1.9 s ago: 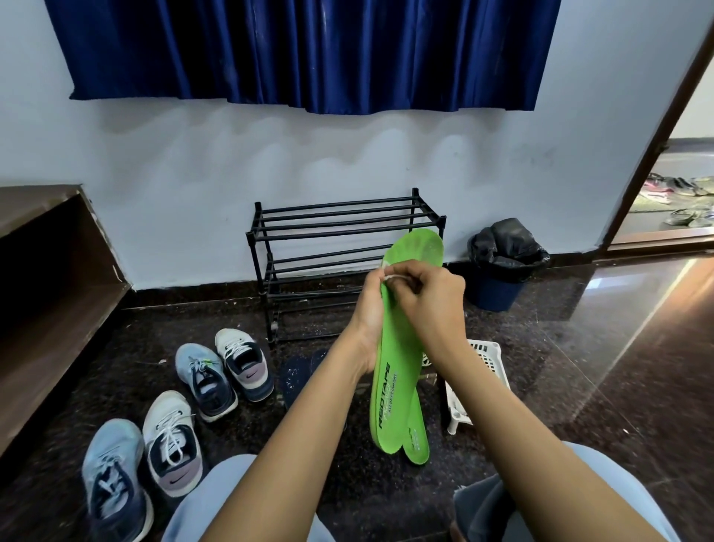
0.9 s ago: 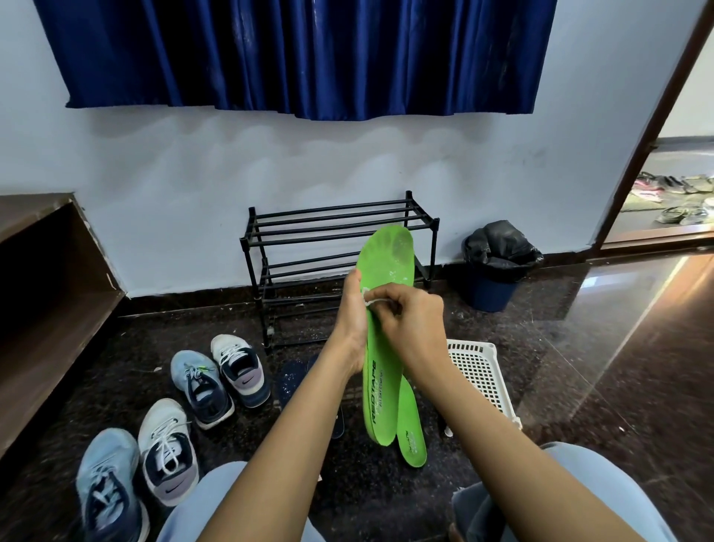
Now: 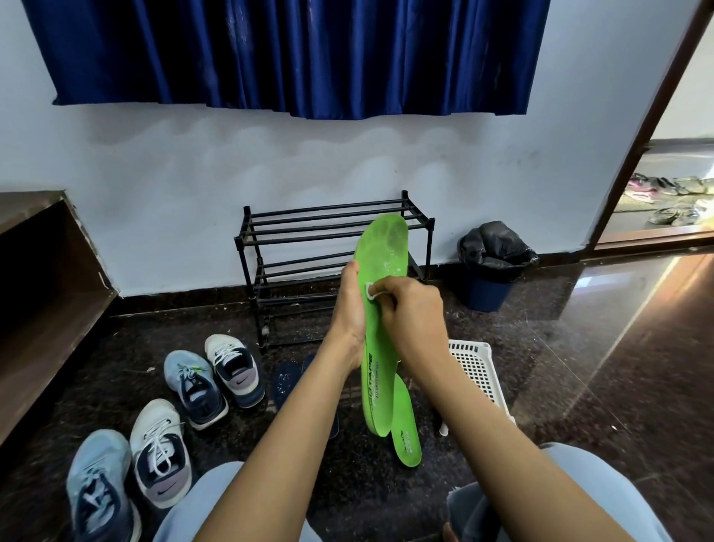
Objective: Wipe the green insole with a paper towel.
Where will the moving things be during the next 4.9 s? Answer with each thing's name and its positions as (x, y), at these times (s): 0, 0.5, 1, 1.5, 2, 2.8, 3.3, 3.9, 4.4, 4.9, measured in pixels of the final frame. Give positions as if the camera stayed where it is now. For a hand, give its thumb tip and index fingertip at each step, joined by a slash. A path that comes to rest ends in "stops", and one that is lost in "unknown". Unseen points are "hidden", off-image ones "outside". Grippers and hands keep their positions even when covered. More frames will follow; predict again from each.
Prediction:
green insole: (378, 324) (374, 321) (374, 320) (372, 323) (376, 324) (378, 329) (377, 330) (382, 335) (387, 340) (392, 340)
small folded white paper towel: (370, 292) (370, 295) (374, 296) (378, 295) (382, 290) (380, 291) (375, 292) (379, 283) (383, 274) (387, 271)
left hand: (355, 263)/(398, 277) (352, 260)/(391, 271) (350, 260)/(393, 273) (355, 264)/(389, 284) (359, 264)/(397, 287) (362, 263)/(402, 289) (359, 262)/(403, 283) (365, 266)/(403, 288) (370, 268)/(410, 291) (372, 268)/(413, 292)
right hand: (382, 296)/(369, 290) (383, 296)/(369, 293) (388, 292)/(373, 297) (387, 293)/(376, 295) (395, 287)/(381, 291) (395, 291)/(379, 292) (384, 293)/(373, 292) (388, 284)/(377, 282) (392, 278)/(380, 275) (396, 273)/(385, 271)

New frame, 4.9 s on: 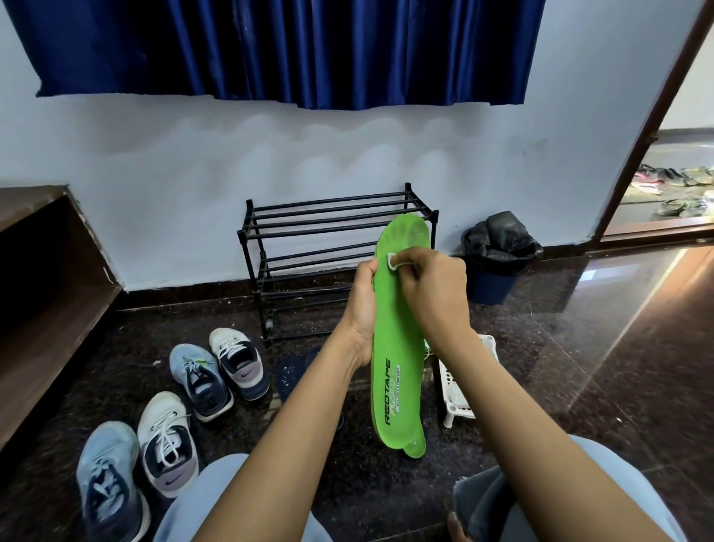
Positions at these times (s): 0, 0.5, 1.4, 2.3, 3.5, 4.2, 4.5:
green insole: (397, 331) (396, 334) (397, 336) (394, 340) (393, 342) (395, 343) (398, 346)
small folded white paper towel: (392, 263) (391, 263) (389, 264) (384, 273) stops
right hand: (401, 264)/(390, 262) (401, 265)/(388, 263) (398, 268)/(385, 264) (390, 274)/(379, 269) stops

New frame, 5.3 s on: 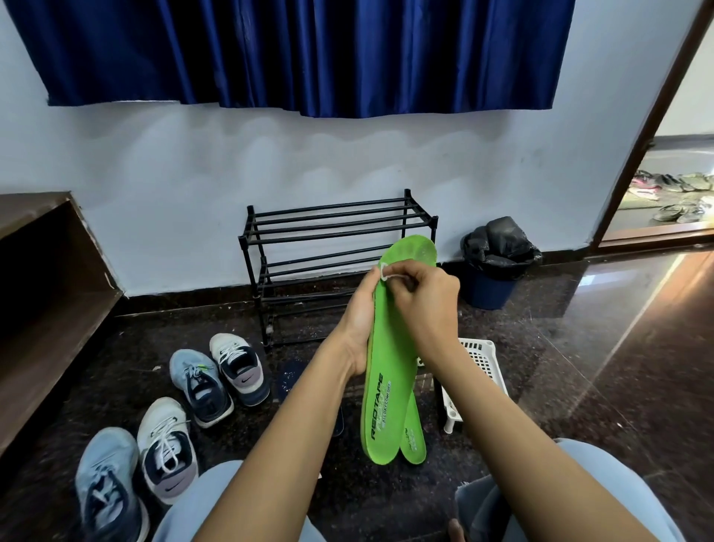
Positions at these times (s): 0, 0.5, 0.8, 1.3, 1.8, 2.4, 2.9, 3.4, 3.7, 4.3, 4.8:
green insole: (394, 349) (390, 353) (385, 351) (386, 350) (386, 352) (391, 355) (390, 359) (391, 365) stops
small folded white paper towel: (386, 275) (384, 277) (373, 289) (374, 287) (375, 279) (382, 271) stops
left hand: (381, 266)/(421, 299) (380, 273)/(414, 301) (370, 272)/(405, 298) (370, 273)/(402, 297) (370, 272)/(401, 296) (374, 272)/(410, 298) (383, 269)/(419, 301) (387, 278)/(412, 305) stops
right hand: (392, 278)/(381, 271) (390, 280)/(378, 273) (381, 293)/(369, 287) (383, 289)/(370, 282) (382, 281)/(371, 274) (391, 275)/(380, 265) (396, 272)/(386, 264) (397, 274)/(388, 264) (396, 274)/(385, 265) stops

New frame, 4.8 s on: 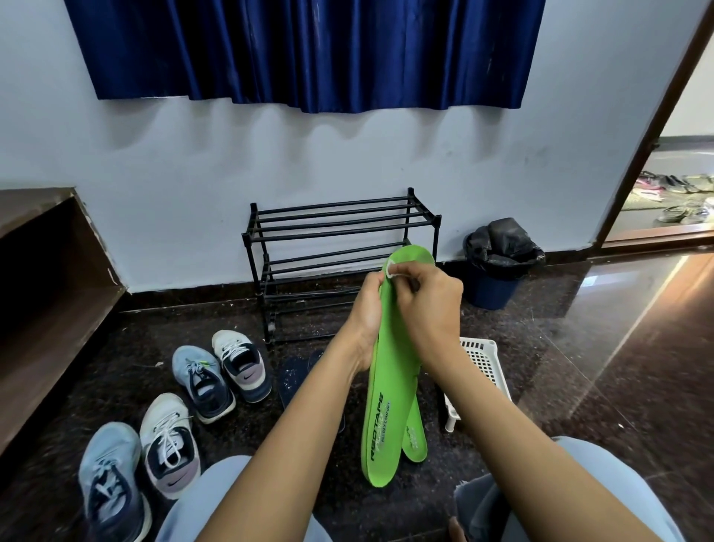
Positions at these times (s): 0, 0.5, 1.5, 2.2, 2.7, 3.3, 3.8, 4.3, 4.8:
green insole: (396, 364) (392, 360) (389, 353) (382, 349) (383, 350) (391, 349) stops
small folded white paper towel: (390, 272) (385, 277) (383, 286) (380, 286) (387, 282) (401, 275) stops
left hand: (388, 274)/(419, 303) (379, 270)/(415, 294) (372, 267)/(412, 289) (372, 264)/(407, 293) (376, 264)/(413, 291) (383, 263)/(416, 285) (383, 262)/(416, 291) stops
right hand: (399, 275)/(388, 267) (393, 282)/(384, 274) (389, 288)/(381, 288) (392, 289)/(379, 285) (400, 286)/(386, 280) (416, 278)/(400, 274) (423, 281)/(404, 275) stops

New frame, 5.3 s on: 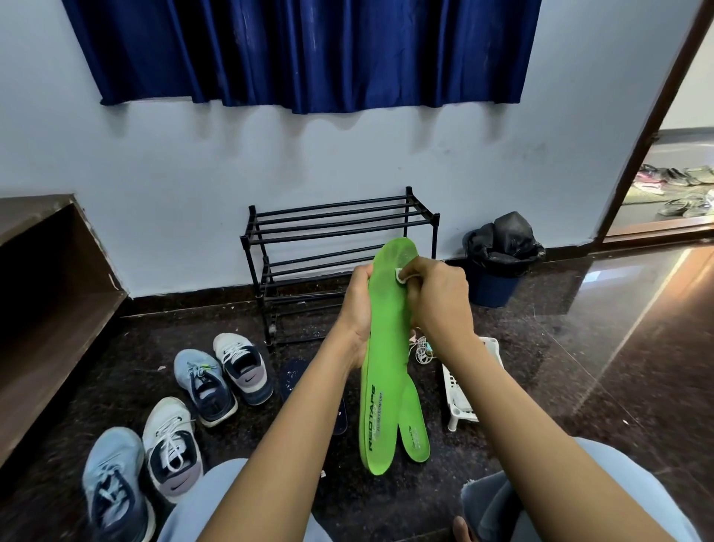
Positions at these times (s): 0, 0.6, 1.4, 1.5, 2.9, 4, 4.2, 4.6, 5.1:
small folded white paper towel: (399, 276) (395, 280) (395, 275) (399, 271) (402, 268) (391, 274) (383, 285) (383, 293) (383, 297)
right hand: (417, 279)/(399, 275) (411, 283)/(393, 281) (412, 279)/(394, 275) (416, 275)/(399, 268) (416, 272)/(400, 267) (405, 279)/(392, 273) (398, 288)/(383, 283) (396, 297)/(383, 293) (396, 302)/(383, 296)

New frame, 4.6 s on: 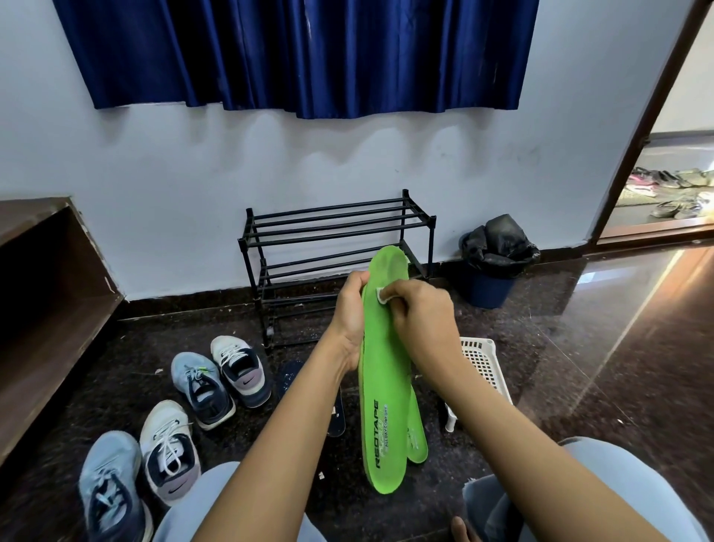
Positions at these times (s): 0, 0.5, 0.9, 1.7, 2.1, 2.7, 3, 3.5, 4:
green insole: (386, 369) (387, 368) (395, 368) (393, 370) (393, 367) (390, 372) (388, 374) (395, 382) (391, 378)
small folded white paper towel: (382, 295) (382, 299) (396, 279) (392, 284) (387, 293) (390, 284) (386, 292) (391, 289) (384, 291)
left hand: (374, 274)/(401, 298) (374, 274)/(399, 297) (380, 272)/(415, 293) (377, 276)/(406, 294) (374, 274)/(406, 294) (373, 279)/(404, 300) (366, 265)/(412, 288) stops
right hand: (394, 299)/(381, 295) (394, 304)/(381, 298) (407, 283)/(395, 279) (407, 287)/(391, 284) (401, 294)/(385, 293) (404, 289)/(387, 284) (399, 294)/(384, 291) (402, 291)/(388, 288) (396, 294)/(383, 290)

